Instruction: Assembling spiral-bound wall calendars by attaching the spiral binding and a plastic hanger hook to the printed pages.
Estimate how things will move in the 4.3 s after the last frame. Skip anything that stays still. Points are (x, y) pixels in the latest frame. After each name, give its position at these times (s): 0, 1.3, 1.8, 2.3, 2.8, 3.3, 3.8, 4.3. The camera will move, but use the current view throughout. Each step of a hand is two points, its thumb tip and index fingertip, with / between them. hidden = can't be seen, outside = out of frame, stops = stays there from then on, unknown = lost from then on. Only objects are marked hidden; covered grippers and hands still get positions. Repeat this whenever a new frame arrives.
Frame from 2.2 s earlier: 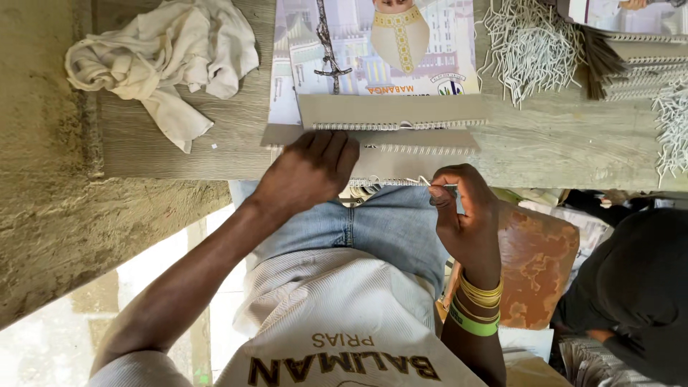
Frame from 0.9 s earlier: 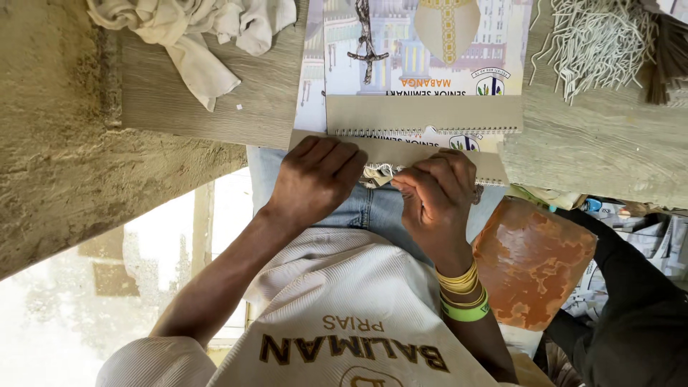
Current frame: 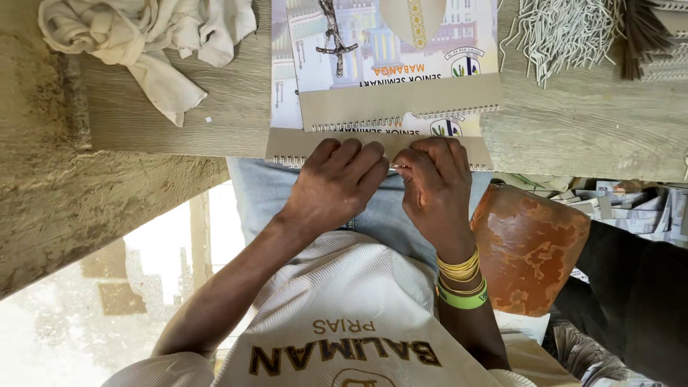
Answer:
white wire hanger hook: (393, 166) (364, 159) (372, 147) (377, 134) (379, 123) (377, 124) (381, 118) (383, 122)
white wire hanger hook: hidden hidden hidden (521, 134) (408, 150) (402, 151) (401, 150) (385, 151)
spiral-bound wall calendar: (382, 148) (356, 146) (364, 129) (360, 123) (369, 118) stops
left hand: (375, 158)/(377, 166) (354, 142)/(361, 170) (386, 157)/(383, 164) (343, 160)/(359, 151) (357, 135)/(367, 139) (360, 140)/(370, 137) (359, 141)/(374, 121) (364, 142)/(372, 129)
right hand: (399, 158)/(400, 165) (493, 124)/(490, 127) (514, 67)/(517, 73) (544, 144)/(536, 141) (440, 165)/(428, 158) (431, 156)/(419, 157) (426, 151)/(415, 153) (413, 154)/(400, 156)

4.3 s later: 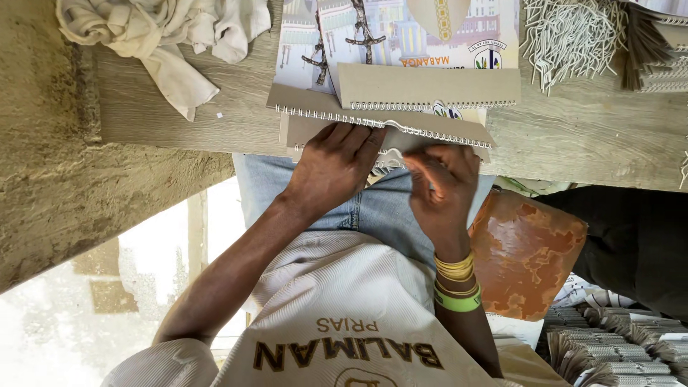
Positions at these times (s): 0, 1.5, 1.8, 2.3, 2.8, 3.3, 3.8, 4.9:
white wire hanger hook: (392, 152) (404, 139) (397, 140) (392, 137) (388, 138) (406, 139) (414, 139) hidden
spiral-bound wall calendar: (376, 118) (388, 107) (378, 111) (376, 111) (382, 111) stops
spiral-bound wall calendar: (387, 156) (393, 131) (387, 132) (386, 129) (392, 129) (399, 126) (393, 128) (370, 130)
left hand: (372, 142)/(381, 130) (385, 130)/(389, 133) (367, 128)/(375, 130) (369, 126)/(378, 129) (372, 127)/(377, 134) (383, 122)/(388, 132) (399, 135)/(405, 146) (415, 166)/(412, 154)
right hand: (420, 155)/(407, 157) (417, 138)/(419, 140) (405, 147)/(408, 151) (405, 141)/(404, 149) (400, 141)/(399, 150) (427, 141)/(442, 142) (421, 134)/(419, 134) (434, 134)/(441, 134)

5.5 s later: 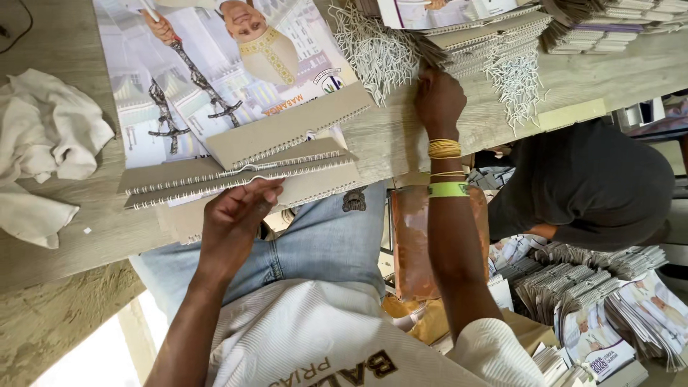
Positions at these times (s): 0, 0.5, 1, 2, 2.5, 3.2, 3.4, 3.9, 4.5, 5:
white wire hanger hook: (258, 178) (260, 178) (263, 178) (258, 180) (254, 181) (253, 166) (254, 168) (255, 167) (252, 165) (244, 166)
white wire hanger hook: hidden (432, 88) (361, 146) (279, 192) (269, 196) (275, 188) (275, 187) (278, 185) (278, 185) (277, 175)
spiral-bound wall calendar: (237, 169) (231, 147) (222, 163) (238, 162) stops
spiral-bound wall calendar: (243, 182) (237, 154) (241, 177) (248, 180) (244, 179) (244, 165) (246, 167) (247, 167) (244, 166) (235, 167)
spiral-bound wall calendar: (285, 193) (285, 193) (285, 193) (283, 191) (280, 192) (280, 180) (281, 179) (280, 179) (279, 178) (273, 176)
left hand: (273, 197)/(275, 186) (259, 182)/(262, 155) (253, 216)/(252, 186) (253, 198)/(250, 205) (238, 198)/(239, 204) (257, 189)/(263, 194) (258, 188)/(267, 192) (253, 185)/(269, 187) (258, 180)/(268, 185) (275, 188)/(275, 190)
right hand: (425, 82)/(421, 82) (445, 97)/(440, 94) (371, 170)/(370, 164) (299, 187)/(292, 188) (286, 193)/(280, 195) (279, 183)/(280, 182) (278, 181)/(279, 182) (282, 177)/(278, 180) (280, 177)/(280, 180) (282, 174)/(285, 175)

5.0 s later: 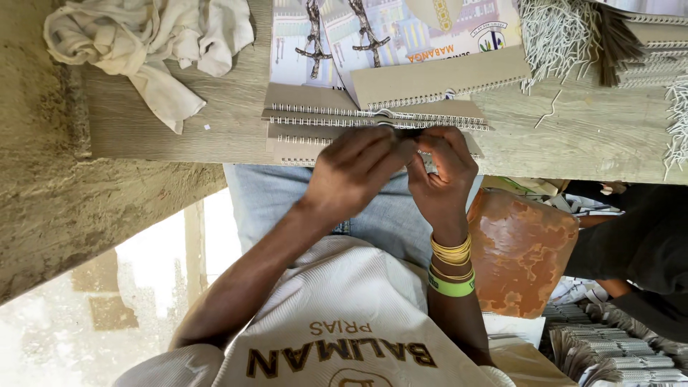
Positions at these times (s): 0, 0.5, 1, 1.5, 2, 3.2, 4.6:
white wire hanger hook: (384, 111) (397, 106) hidden hidden hidden (387, 117) hidden
white wire hanger hook: (384, 121) (398, 121) hidden hidden hidden (387, 131) hidden
white wire hanger hook: (550, 109) (550, 106) (536, 122) hidden hidden (395, 156) (394, 148)
spiral-bound wall calendar: (365, 110) (373, 100) (377, 102) (383, 98) (381, 89) (371, 115) (377, 103)
spiral-bound wall calendar: (374, 119) (377, 113) (381, 110) (385, 106) (384, 96) (380, 128) (384, 109)
spiral-bound wall calendar: (378, 135) (379, 125) (383, 117) (386, 112) (386, 102) (383, 135) (386, 116)
spiral-bound wall calendar: hidden (393, 157) (393, 157) (393, 157) (393, 157) (375, 154) (388, 136)
left hand: (407, 156)/(404, 157) (381, 147)/(375, 138) (386, 152)/(385, 124) (396, 152)/(394, 122) (367, 135)/(393, 111) (352, 147)/(353, 156) (383, 145)/(381, 153)
right hand: (407, 140)/(410, 143) (539, 114)/(553, 118) (543, 126)/(550, 133) (552, 130)/(558, 135) (535, 172)/(533, 168) (419, 154)/(409, 160) (399, 141)/(400, 144)

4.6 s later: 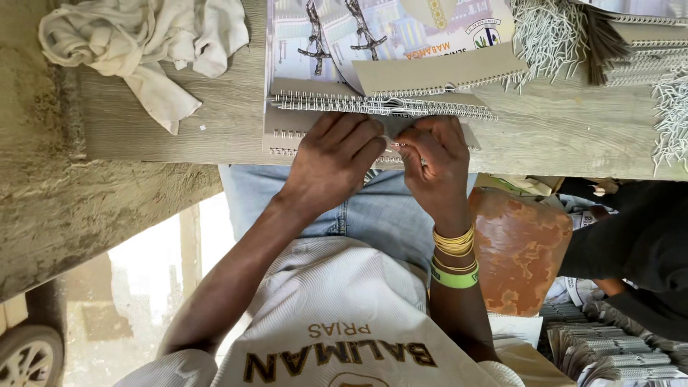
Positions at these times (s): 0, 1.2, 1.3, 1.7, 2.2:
spiral-bound wall calendar: (374, 98) (379, 96) (377, 98) (386, 100) (388, 116)
spiral-bound wall calendar: (381, 104) (384, 102) (382, 104) (386, 110) (387, 125)
spiral-bound wall calendar: (383, 111) (386, 107) (385, 109) (386, 120) (386, 133)
spiral-bound wall calendar: (385, 131) (389, 125) (389, 127) (386, 135) (392, 143)
left hand: (381, 140)/(378, 148) (393, 128)/(385, 135) (394, 130)/(385, 139) (421, 182)/(408, 176) (394, 163)/(407, 146)
right hand: (396, 136)/(397, 139) (397, 133)/(402, 138) (395, 135)/(402, 140) (418, 135)/(421, 133) (562, 84)/(562, 89)

